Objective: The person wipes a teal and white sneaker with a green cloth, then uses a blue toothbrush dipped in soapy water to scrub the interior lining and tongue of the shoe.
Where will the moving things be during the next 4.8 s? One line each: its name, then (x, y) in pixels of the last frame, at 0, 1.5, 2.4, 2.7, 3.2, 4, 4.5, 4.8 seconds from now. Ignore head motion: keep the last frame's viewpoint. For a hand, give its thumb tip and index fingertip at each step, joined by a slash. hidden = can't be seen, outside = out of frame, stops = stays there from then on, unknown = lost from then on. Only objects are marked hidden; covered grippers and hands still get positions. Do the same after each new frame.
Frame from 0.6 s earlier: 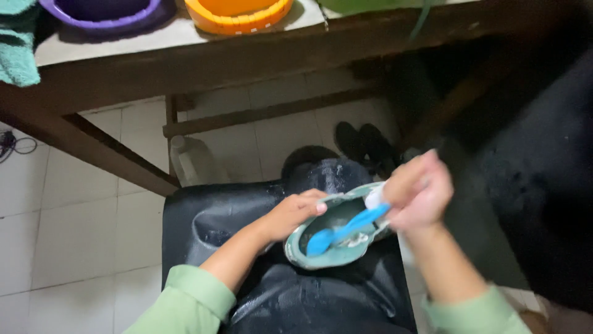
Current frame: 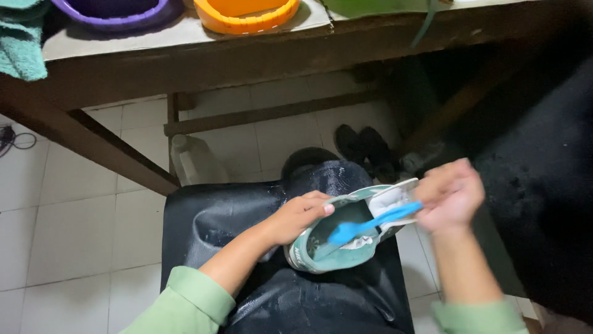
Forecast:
blue toothbrush: (398, 213) (391, 210) (363, 221) (363, 226) (393, 213) (393, 208) (392, 203) (380, 208)
left hand: (333, 209)/(340, 211) (329, 207)/(338, 209) (325, 204)/(336, 205) (330, 208)/(341, 204) (334, 210)/(345, 201) (331, 203)/(341, 202) (331, 204)/(341, 197) (328, 202)/(338, 204)
right hand: (455, 166)/(439, 196) (453, 159)/(439, 191) (437, 164)/(416, 197) (431, 166)/(411, 205) (455, 160)/(444, 190) (446, 158)/(427, 197) (444, 156)/(421, 194) (428, 163)/(408, 200)

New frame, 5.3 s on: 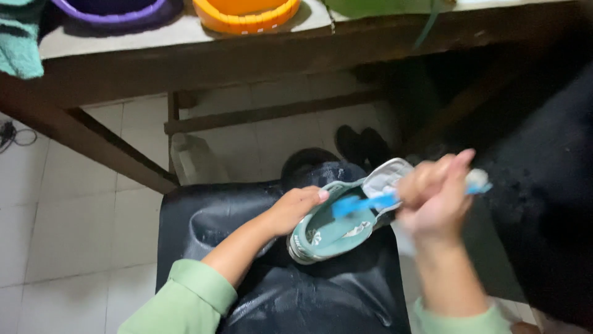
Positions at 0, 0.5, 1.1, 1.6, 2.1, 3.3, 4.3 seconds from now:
teal and white sneaker: (347, 212) (346, 208) (348, 213) (351, 222) (350, 220) (343, 212) (361, 198)
blue toothbrush: (404, 199) (395, 196) (376, 219) (412, 203) (395, 220) (381, 201) (425, 200)
left hand: (323, 196)/(330, 205) (320, 192)/(330, 198) (331, 199)/(336, 197) (338, 214)/(346, 192) (336, 209)/(347, 192) (328, 202)/(335, 192) (337, 183)/(349, 172)
right hand: (460, 156)/(430, 191) (463, 161)/(429, 192) (442, 165)/(413, 200) (468, 157)/(446, 191) (458, 171)/(431, 203) (427, 152)/(406, 189) (492, 173)/(462, 199)

